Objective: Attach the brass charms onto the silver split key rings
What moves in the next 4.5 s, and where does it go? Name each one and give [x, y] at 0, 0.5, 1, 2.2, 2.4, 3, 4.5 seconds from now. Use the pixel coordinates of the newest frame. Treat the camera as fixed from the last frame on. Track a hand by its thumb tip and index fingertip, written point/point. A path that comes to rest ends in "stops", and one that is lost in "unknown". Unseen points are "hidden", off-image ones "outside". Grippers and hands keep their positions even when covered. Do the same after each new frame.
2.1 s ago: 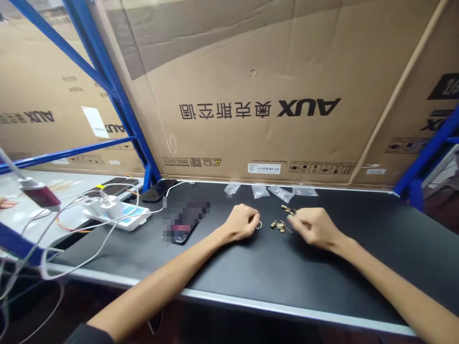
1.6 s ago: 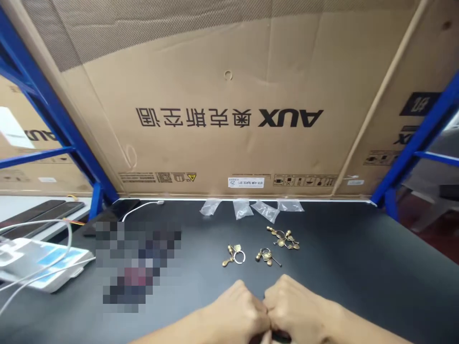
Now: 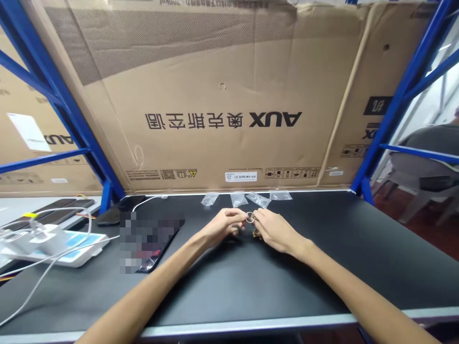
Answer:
silver split key ring: [250, 218] [253, 226] [250, 216] [251, 227] [250, 232] [238, 231] hidden
bunch of brass charms: hidden [256, 235] [252, 232] [253, 241] [254, 245] [248, 248] [250, 251]
left hand: [251, 218]/[248, 224] [252, 226]/[253, 231] [248, 221]/[248, 227] [248, 224]/[253, 223] [247, 228]/[255, 228] [233, 229]/[239, 235] [252, 224]/[257, 228]
right hand: [255, 221]/[256, 229] [260, 228]/[259, 233] [249, 225]/[251, 237] [246, 233]/[258, 244] [246, 236]/[257, 247] [247, 252]/[249, 255] [257, 220]/[257, 224]

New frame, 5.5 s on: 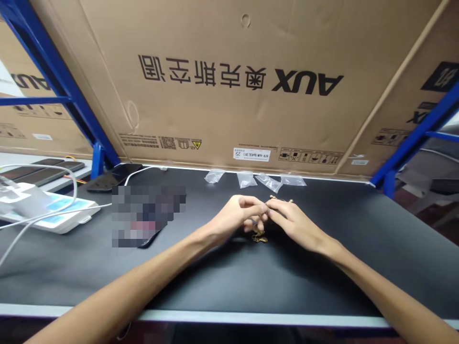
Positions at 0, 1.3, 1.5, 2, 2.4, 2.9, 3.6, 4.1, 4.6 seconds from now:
silver split key ring: [266, 208] [260, 208] [262, 201] [270, 201] [267, 207] [271, 213] [248, 202] [248, 207] [248, 207]
bunch of brass charms: hidden [263, 211] [263, 208] [281, 212] hidden hidden [272, 220] stops
left hand: [270, 208]/[268, 217] [262, 207]/[261, 214] [262, 206]/[261, 210] [259, 209]/[264, 209] [266, 202]/[268, 205] [263, 215]/[271, 217] [245, 198]/[249, 200] [244, 198]/[249, 198] [252, 198]/[258, 196]
right hand: [268, 207]/[268, 222] [267, 213]/[266, 220] [264, 209]/[262, 220] [275, 203]/[284, 219] [267, 208]/[273, 226] [272, 213]/[285, 223] [268, 225]/[273, 225] [286, 205]/[283, 204] [284, 195]/[283, 199]

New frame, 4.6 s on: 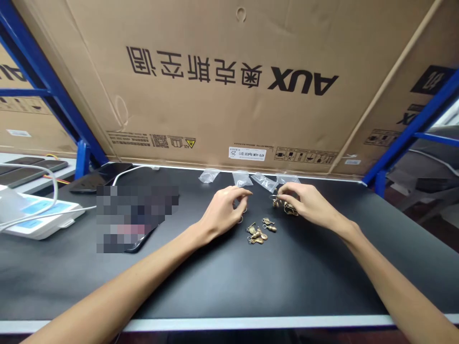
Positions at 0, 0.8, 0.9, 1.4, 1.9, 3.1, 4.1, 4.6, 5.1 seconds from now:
silver split key ring: [278, 199] [260, 197] [260, 197] [257, 200] [258, 200] [262, 201] [258, 209] [253, 215] [253, 216]
bunch of brass charms: [277, 203] [262, 204] [262, 202] [255, 214] hidden hidden [262, 224] [271, 219] [278, 216]
left hand: [247, 199]/[254, 197] [259, 201]/[258, 202] [259, 201]/[258, 204] [259, 198]/[255, 203] [260, 193]/[258, 206] [257, 207]/[259, 210] [257, 205]/[267, 207] [253, 209]/[256, 211] [251, 205]/[256, 205]
right hand: [280, 196]/[279, 200] [259, 209]/[251, 209] [260, 208]/[255, 212] [257, 210]/[251, 207] [260, 208]/[255, 215] [261, 209]/[262, 225] [258, 220]/[261, 232] [282, 214]/[284, 223] [295, 198]/[294, 203]

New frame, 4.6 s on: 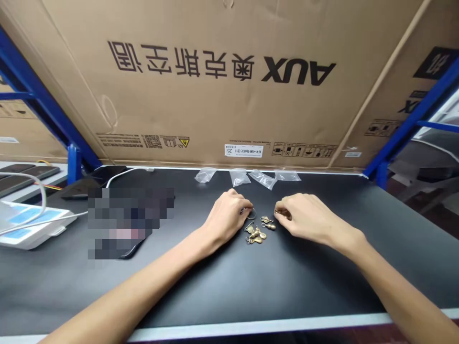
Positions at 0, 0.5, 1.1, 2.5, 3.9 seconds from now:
silver split key ring: hidden [288, 205] [284, 201] [258, 200] [262, 200]
bunch of brass charms: [290, 204] [291, 205] [288, 207] [262, 206] [275, 213]
left hand: [251, 208]/[254, 210] [247, 204]/[253, 204] [250, 204]/[256, 203] [259, 197]/[264, 202] [252, 212]/[257, 209]
right hand: [280, 212]/[282, 221] [293, 195]/[292, 200] [290, 196]/[291, 202] [261, 205]/[257, 214] [270, 203]/[277, 222]

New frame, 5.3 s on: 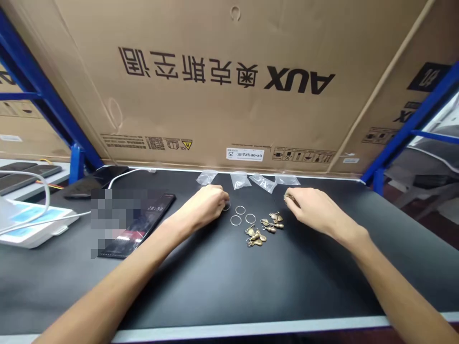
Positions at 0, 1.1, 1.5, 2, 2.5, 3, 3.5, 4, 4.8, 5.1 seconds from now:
silver split key ring: hidden [222, 214] [222, 214] [223, 218] [239, 208] [252, 216] [255, 220] [237, 201] [249, 213] [246, 213]
bunch of brass charms: [255, 237] [255, 237] [255, 237] [255, 237] [255, 237] [255, 237] [255, 237] [249, 235] [252, 226] [248, 229]
bunch of brass charms: [289, 197] [287, 217] [287, 217] [287, 217] hidden hidden hidden hidden hidden hidden
right hand: [289, 200]/[294, 210] [296, 187]/[294, 190] [294, 191]/[297, 199] [294, 191]/[297, 199] [246, 210]/[241, 211] [255, 213]/[246, 219] [254, 218]/[245, 220] [256, 242]/[251, 241] [256, 215]/[251, 218] [255, 222]/[247, 223]

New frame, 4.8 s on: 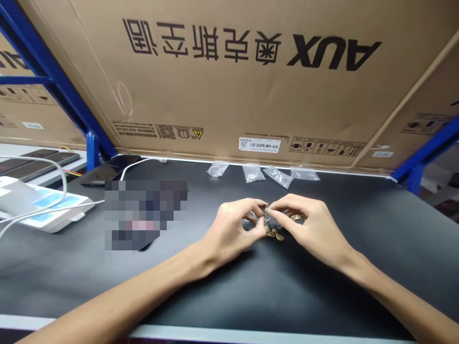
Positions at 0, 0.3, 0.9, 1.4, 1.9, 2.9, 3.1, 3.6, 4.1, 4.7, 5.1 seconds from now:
silver split key ring: [265, 209] [262, 209] [252, 197] [266, 214] [265, 214] [250, 194] [251, 196] [257, 202] [263, 209] [261, 206] [264, 208]
bunch of brass charms: [270, 226] [266, 228] [263, 229] [270, 221] [267, 221] [252, 203] [254, 206] [257, 208] [265, 214] stops
left hand: [264, 221]/[264, 226] [263, 216]/[263, 222] [257, 203]/[253, 207] [263, 223]/[266, 227] [262, 224]/[264, 228] [253, 197]/[252, 200] [254, 196]/[253, 201] [256, 210]/[257, 211] [264, 218]/[265, 221] [260, 214]/[262, 218] [263, 217]/[265, 220]
right hand: [274, 212]/[268, 215] [273, 220]/[263, 221] [271, 232]/[267, 238] [274, 219]/[269, 221] [274, 215]/[270, 217] [265, 223]/[265, 225] [261, 225]/[264, 226] [274, 208]/[270, 209] [272, 207]/[268, 213] [266, 211]/[258, 207] [269, 208]/[265, 210]

